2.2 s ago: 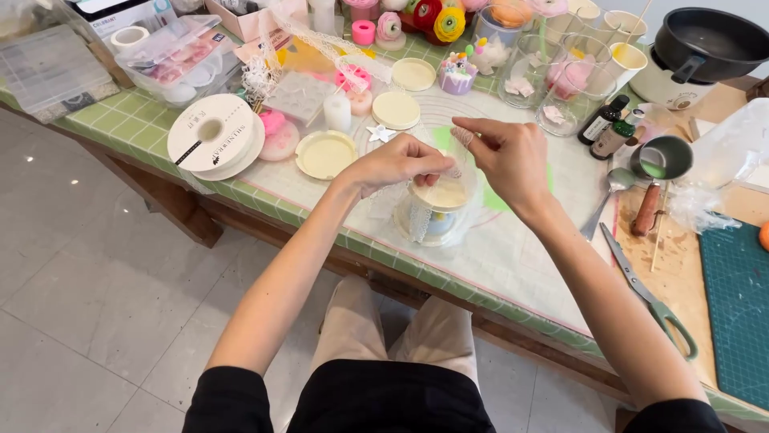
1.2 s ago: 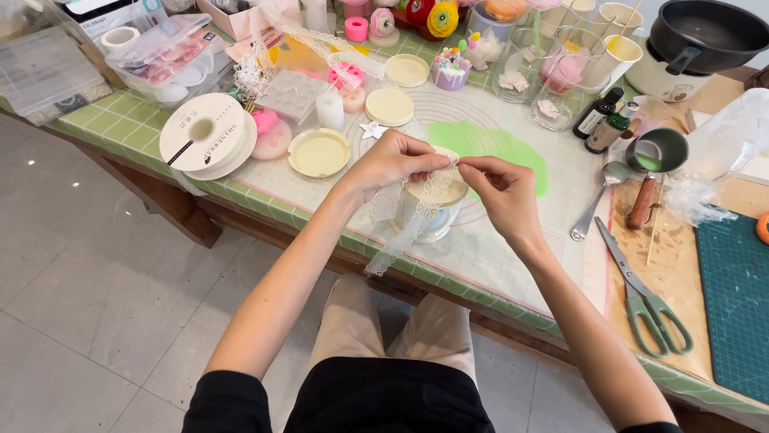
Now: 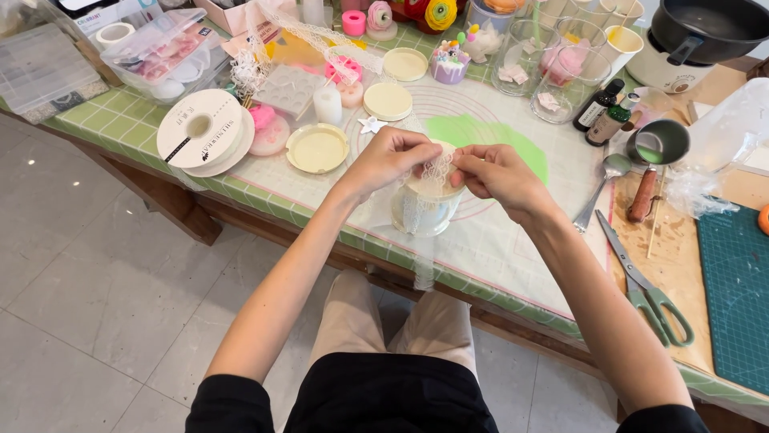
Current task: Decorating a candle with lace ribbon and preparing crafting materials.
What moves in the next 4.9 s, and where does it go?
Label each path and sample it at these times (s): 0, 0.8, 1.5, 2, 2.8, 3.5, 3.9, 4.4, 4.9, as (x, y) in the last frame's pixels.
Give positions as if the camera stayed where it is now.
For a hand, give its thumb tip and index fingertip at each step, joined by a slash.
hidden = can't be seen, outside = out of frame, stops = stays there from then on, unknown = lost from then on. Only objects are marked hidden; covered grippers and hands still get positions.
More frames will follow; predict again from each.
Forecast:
white lace ribbon: (434, 178) (426, 180) (427, 180) (419, 186) (424, 183) (430, 177) (432, 176) (436, 175) (434, 186)
left hand: (436, 150)/(439, 162) (436, 154)/(440, 161) (436, 153)/(441, 157) (432, 158)/(431, 160) (429, 151)/(431, 155) (433, 158)/(440, 149) (431, 160)/(440, 149) (431, 164)/(437, 155) (422, 159)/(430, 155)
right hand: (457, 159)/(451, 169) (456, 161)/(451, 161) (453, 159)/(451, 169) (457, 164)/(456, 172) (451, 161)/(447, 162) (447, 165)/(443, 165) (449, 162)/(443, 166) (454, 162)/(446, 153) (453, 171)/(443, 142)

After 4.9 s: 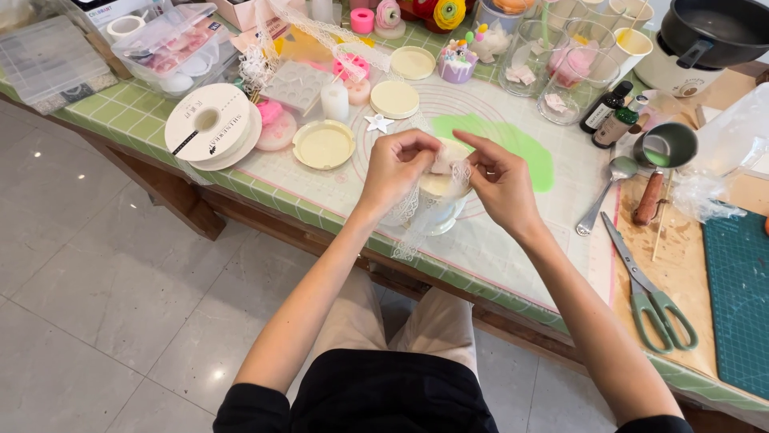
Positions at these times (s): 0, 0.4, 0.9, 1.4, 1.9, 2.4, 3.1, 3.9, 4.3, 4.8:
white lace ribbon: (443, 180) (437, 178) (436, 162) (443, 159) (435, 162) (429, 164) (435, 155) (438, 153) (430, 154) (423, 154)
left hand: (432, 153)/(440, 150) (422, 144)/(430, 135) (408, 143)/(420, 138) (427, 141)/(439, 140) (436, 138)/(447, 132) (414, 142)/(417, 132) (428, 130)/(424, 136) (435, 134)/(432, 141) (428, 139)/(424, 142) (410, 128)/(413, 133)
right hand: (463, 166)/(454, 137) (460, 170)/(450, 159) (474, 170)/(459, 151) (477, 167)/(465, 143) (472, 160)/(472, 118) (472, 174)/(441, 157) (481, 175)/(448, 156) (464, 143)/(447, 137) (448, 156)/(449, 136) (443, 163)/(444, 156)

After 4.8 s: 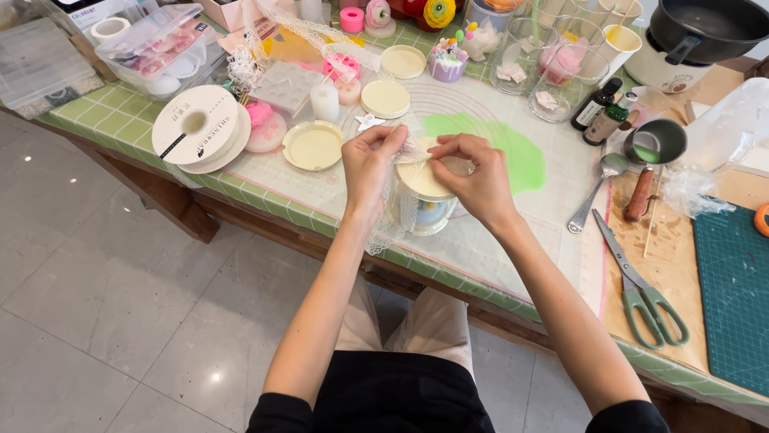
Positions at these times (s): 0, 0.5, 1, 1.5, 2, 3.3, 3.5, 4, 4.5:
white lace ribbon: (416, 155) (427, 157) (434, 160) (430, 161) (431, 165) (436, 177) (437, 176) (428, 173) (428, 175)
left hand: (401, 129)/(405, 134) (423, 148)/(415, 126) (414, 146)/(411, 145) (387, 147)/(395, 144) (414, 132)/(419, 137) (434, 230)/(394, 174) (431, 230)/(394, 177) (420, 242)/(388, 193) (431, 240)/(387, 193)
right hand: (435, 164)/(436, 157) (466, 161)/(469, 162) (479, 169)/(486, 178) (488, 166)/(494, 178) (488, 142)/(463, 127) (475, 156)/(453, 149) (491, 155)/(444, 152) (483, 167)/(477, 156) (494, 169)/(454, 163)

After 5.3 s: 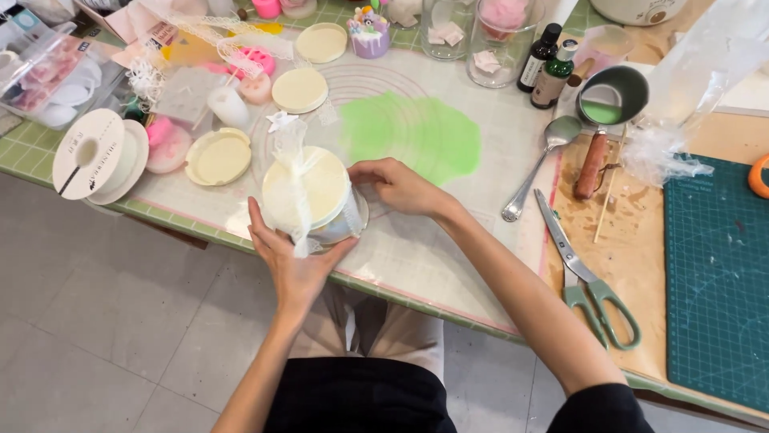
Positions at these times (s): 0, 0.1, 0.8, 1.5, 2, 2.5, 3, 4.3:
white lace ribbon: (293, 186) (295, 187) (286, 198) (284, 201) (285, 199) (293, 183) (304, 190) (319, 198)
clear cylindrical candle box with cream lid: (315, 197) (315, 198) (306, 206) (304, 212) (302, 208) (303, 200) (310, 207) (310, 207)
left hand: (353, 239)/(243, 203) (349, 244)/(245, 196) (342, 248)/(245, 198) (340, 251)/(251, 201) (339, 251)/(248, 204) (340, 246)/(247, 207) (272, 265)/(223, 235) (288, 189)/(290, 174)
right hand: (380, 192)/(340, 178) (385, 194)/(342, 179) (366, 189)/(341, 179) (346, 182)/(341, 185) (347, 185)/(339, 180) (365, 203)/(326, 168) (345, 146)/(328, 130) (315, 180)/(299, 169)

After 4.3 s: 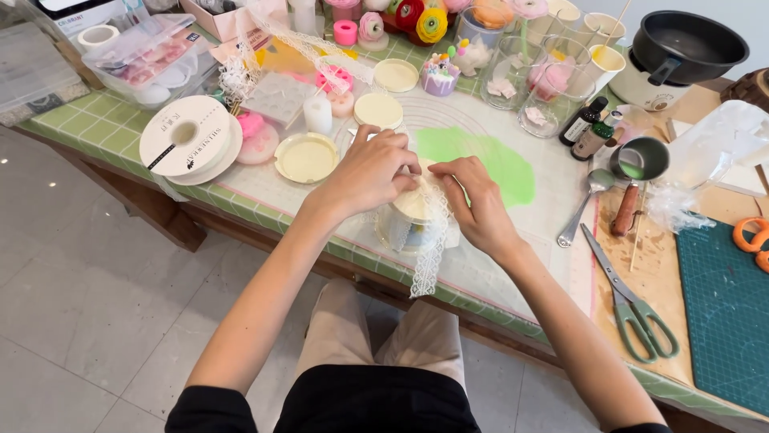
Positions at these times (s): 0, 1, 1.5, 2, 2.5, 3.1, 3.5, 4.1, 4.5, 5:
white lace ribbon: (430, 198) (422, 187) (422, 181) (424, 183) (420, 179) (418, 182) stops
left hand: (410, 186)/(414, 174) (406, 175)/(401, 165) (396, 171)/(390, 169) (389, 168)/(381, 173) (387, 167)/(382, 156) (399, 168)/(391, 177) (401, 162)/(399, 169) (406, 174)/(401, 182) (395, 169)/(390, 177) (387, 169)/(382, 177)
right hand: (447, 180)/(434, 169) (449, 226)/(451, 197) (473, 190)/(471, 185) (487, 185)/(487, 188) (483, 186)/(475, 187) (477, 191)/(481, 185) (467, 190)/(464, 173) (472, 198)/(471, 204) (484, 198)/(488, 202) (484, 205)/(489, 205)

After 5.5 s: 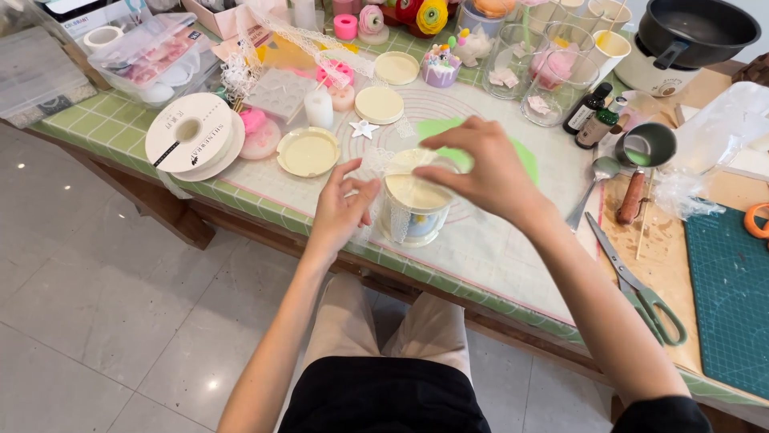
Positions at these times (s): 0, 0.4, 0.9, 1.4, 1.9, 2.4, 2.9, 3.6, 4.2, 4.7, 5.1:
white lace ribbon: (413, 176) (403, 179) (396, 181) (417, 174) (439, 178) (441, 182) (463, 229) (469, 176) (472, 167) stops
left hand: (377, 185)/(365, 164) (379, 195)/(375, 203) (348, 204)/(342, 213) (342, 173)/(344, 160) (427, 175)/(433, 167) (432, 168)/(442, 169) (461, 217)/(448, 208) (465, 169)/(461, 167) (466, 171)/(461, 165) (462, 174)/(461, 166) (461, 174)/(458, 171)
right hand: (425, 164)/(428, 141) (418, 176)/(417, 165) (425, 178)/(428, 168) (478, 151)/(467, 144) (484, 168)/(491, 168) (485, 219)/(479, 232) (476, 194)/(458, 200) (492, 169)/(471, 165) stops

